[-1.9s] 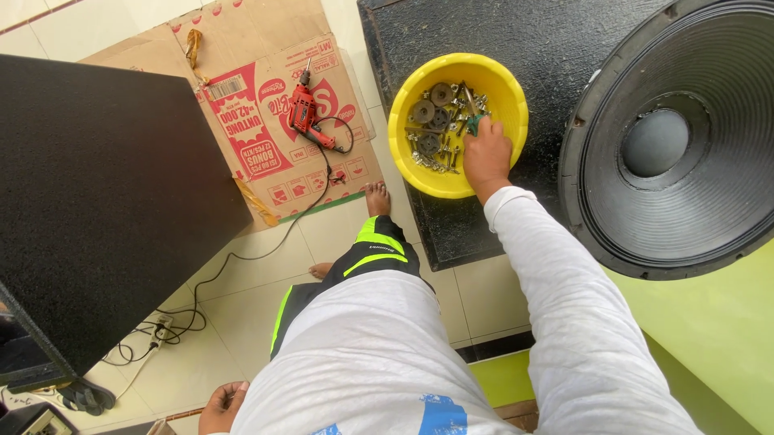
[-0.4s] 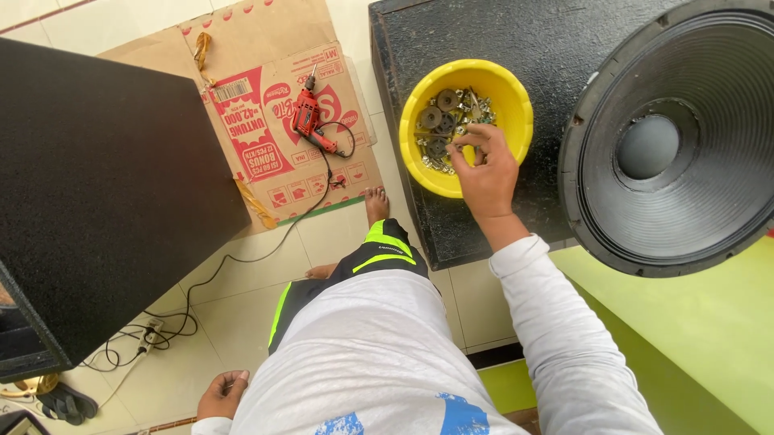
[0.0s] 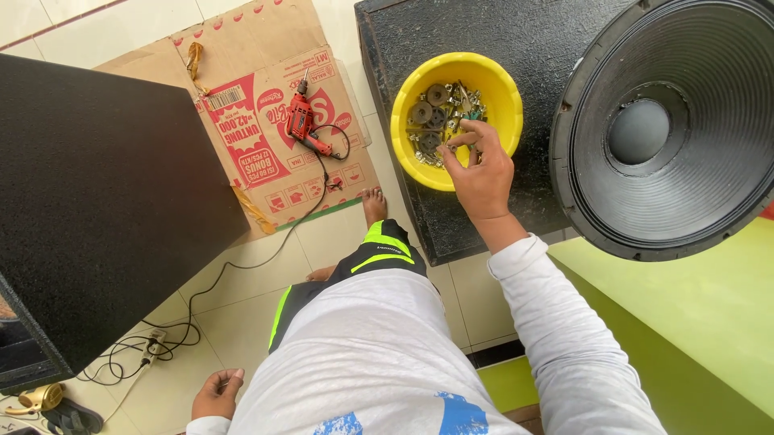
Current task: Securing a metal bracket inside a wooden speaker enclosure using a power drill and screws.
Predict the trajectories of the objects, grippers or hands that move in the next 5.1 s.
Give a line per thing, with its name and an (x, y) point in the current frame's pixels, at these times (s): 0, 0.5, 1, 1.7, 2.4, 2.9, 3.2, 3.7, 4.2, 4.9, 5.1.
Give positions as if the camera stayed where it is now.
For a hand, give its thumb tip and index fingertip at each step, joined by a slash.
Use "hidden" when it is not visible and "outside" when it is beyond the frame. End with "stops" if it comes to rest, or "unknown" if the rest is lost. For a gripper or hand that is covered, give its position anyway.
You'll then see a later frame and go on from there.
metal bolt: (445, 144) (389, 195) (185, 310) (291, 266) outside (43, 280) (57, 259) (118, 225) (114, 227) (148, 216) (130, 223)
small silver nut: hidden hidden (122, 385) (222, 393) hidden hidden hidden hidden hidden hidden hidden
left hand: (239, 376)/(238, 379) (239, 360)/(239, 357) (117, 386)/(110, 395) (217, 400)/(219, 386) (28, 351)/(62, 342) (155, 246)/(172, 241) (176, 226)/(182, 225) (175, 216)/(176, 203) (190, 215)/(190, 203) (165, 221)/(169, 207) (170, 219)/(173, 202)
right hand: (443, 151)/(464, 123) (399, 204)/(402, 163) (187, 334)/(184, 301) (286, 278)/(294, 262) outside (34, 287)/(36, 283) (44, 269)/(49, 262) (105, 232)/(113, 225) (103, 236)/(108, 229) (127, 215)/(152, 218) (114, 228)/(126, 220)

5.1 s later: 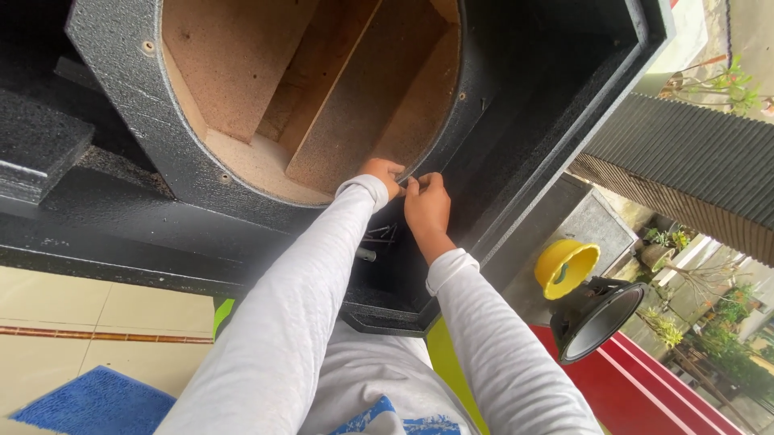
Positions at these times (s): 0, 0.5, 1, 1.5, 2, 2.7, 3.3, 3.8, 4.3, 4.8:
left hand: (405, 192)/(403, 169) (403, 195)/(405, 171) (401, 195)/(404, 173) (401, 195)/(405, 171) (403, 193)/(406, 172) (406, 186)/(402, 179) (391, 187)/(394, 188) (407, 197)/(406, 195) (397, 199)/(396, 194) (381, 210)/(383, 203)
right hand: (412, 181)/(420, 184) (414, 178)/(417, 194) (410, 181)/(416, 189) (413, 174)/(408, 191) (411, 171)/(400, 191) (502, 158)/(522, 148) (491, 162)/(515, 145) (496, 182)/(525, 166) (492, 179)/(517, 165) (470, 181)/(492, 165)

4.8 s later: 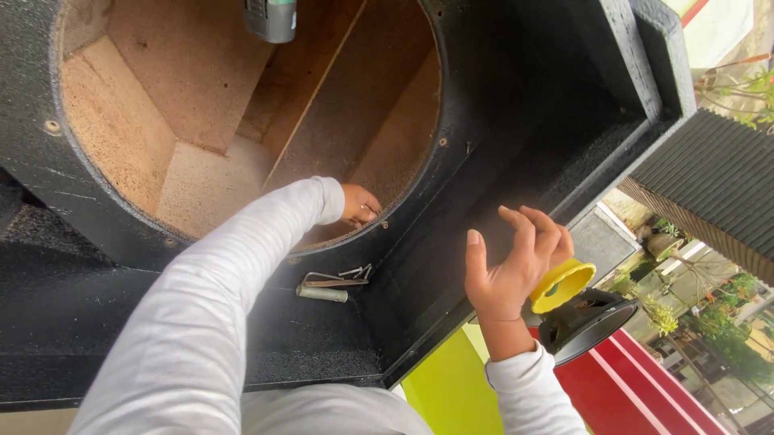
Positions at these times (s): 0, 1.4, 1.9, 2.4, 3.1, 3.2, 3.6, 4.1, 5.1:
small silver nut: (364, 207) hidden hidden (321, 122) hidden hidden hidden hidden hidden
left hand: (376, 219)/(379, 209) (386, 231)/(386, 234) (488, 56)/(506, 36) (317, 127)/(316, 124) (315, 145)/(316, 144) (315, 146)/(316, 144) (315, 152)/(320, 151) (469, 203)/(466, 204) (379, 194)/(360, 176)
right hand: (471, 231)/(499, 210) (468, 243)/(491, 224) (474, 240)/(502, 219) (444, 238)/(467, 216) (439, 239)/(466, 228) (439, 236)/(466, 227) (441, 239)/(467, 220) (467, 230)/(496, 218) (532, 287)/(557, 283)

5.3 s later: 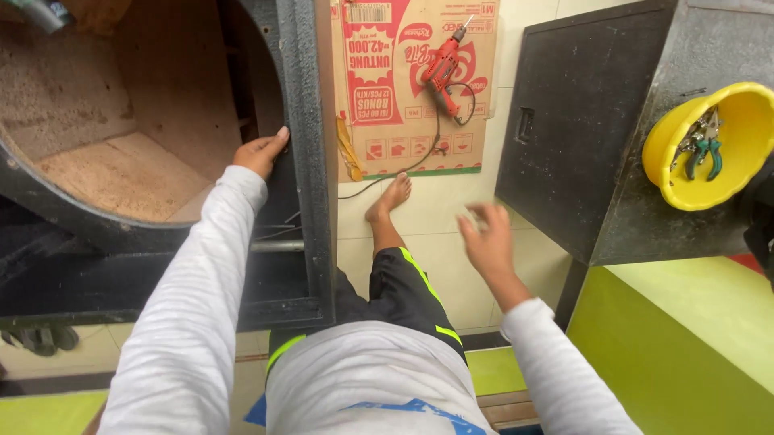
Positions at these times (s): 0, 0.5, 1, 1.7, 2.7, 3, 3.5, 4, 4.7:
metal bolt: (291, 156) (291, 156) (284, 122) (284, 131) (287, 133) (287, 132) (286, 131) (277, 123) (278, 125)
left hand: (292, 133)/(284, 142) (299, 125)/(304, 136) (317, 138)/(313, 116) (319, 149)/(316, 123) (311, 152)/(310, 125) (303, 149)/(305, 119) (306, 151)/(305, 122) stops
right hand: (459, 219)/(468, 209) (242, 204)/(256, 204) (281, 115)/(300, 132) (284, 124)/(294, 140) (284, 128)/(298, 141) (297, 125)/(310, 124) (283, 122)/(300, 138) (275, 116)/(298, 134) (274, 117)/(297, 135)

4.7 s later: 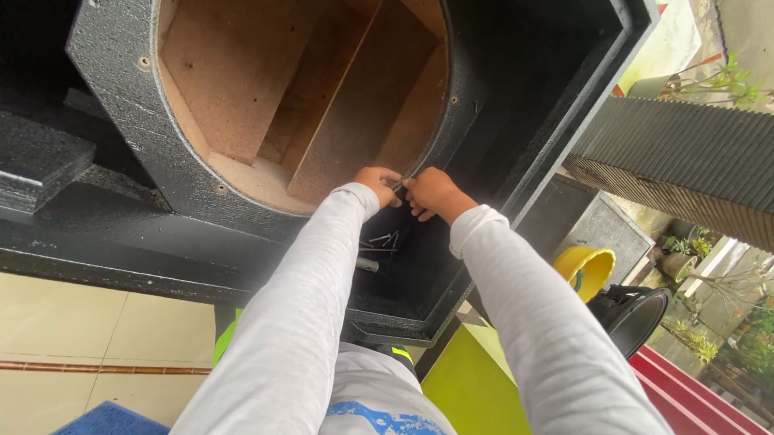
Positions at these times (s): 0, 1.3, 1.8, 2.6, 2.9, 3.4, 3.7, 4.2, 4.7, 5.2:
metal bolt: (404, 185) (489, 326) (489, 332) (481, 330) (477, 333) (475, 330) (472, 340) (478, 337) (484, 348) (502, 370)
flat metal bracket strip: (377, 250) (377, 250) (377, 250) (370, 276) (381, 278) (379, 273) (378, 270) (420, 275) (445, 324) (471, 338)
left hand: (399, 206)/(399, 181) (356, 267)/(353, 258) (369, 255)/(363, 260) (380, 267)/(370, 284) (395, 269)/(371, 289) (411, 299)/(369, 270) (379, 292)/(357, 270) (429, 288)/(391, 294) (442, 341)/(423, 338) (463, 353)/(444, 355)
right hand: (407, 179)/(409, 199) (490, 339)/(492, 332) (492, 344)/(493, 338) (484, 345)/(483, 339) (482, 347)/(481, 342) (482, 344)/(479, 339) (478, 355)/(474, 349) (485, 352)/(481, 345) (496, 366)/(490, 353) (504, 393)/(496, 374)

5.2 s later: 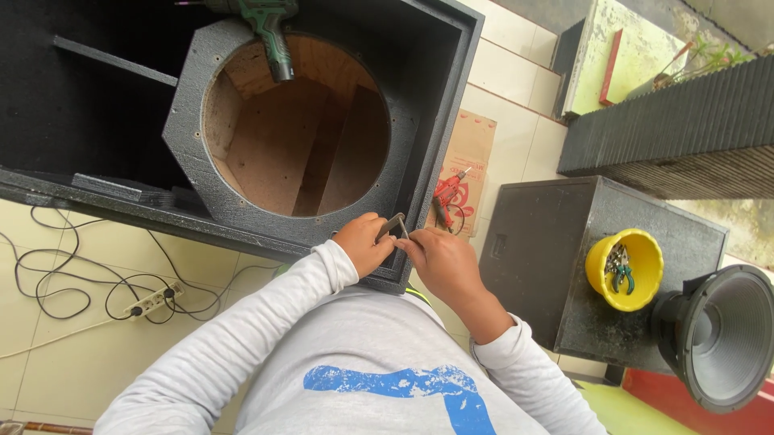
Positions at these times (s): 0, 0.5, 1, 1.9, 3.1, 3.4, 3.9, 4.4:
metal bolt: (404, 230) (406, 222) (383, 182) (398, 181) (395, 178) (395, 180) (394, 181) hidden
flat metal bracket strip: (391, 225) (392, 243) (374, 204) (391, 210) (391, 203) (389, 203) (388, 210) (375, 215)
left hand: (390, 240)/(378, 247) (397, 255)/(400, 249) (382, 226)/(372, 216) (398, 188)/(401, 189) (395, 193)/(398, 193) (396, 196)/(399, 196) (396, 200)/(394, 195) (371, 187)/(368, 194)
right hand: (404, 242)/(411, 242) (400, 235)/(418, 242) (385, 189)/(383, 185) (397, 182)/(401, 186) (392, 174)/(402, 181) (396, 182)/(408, 183) (397, 176)/(401, 194) (449, 225)/(454, 212)

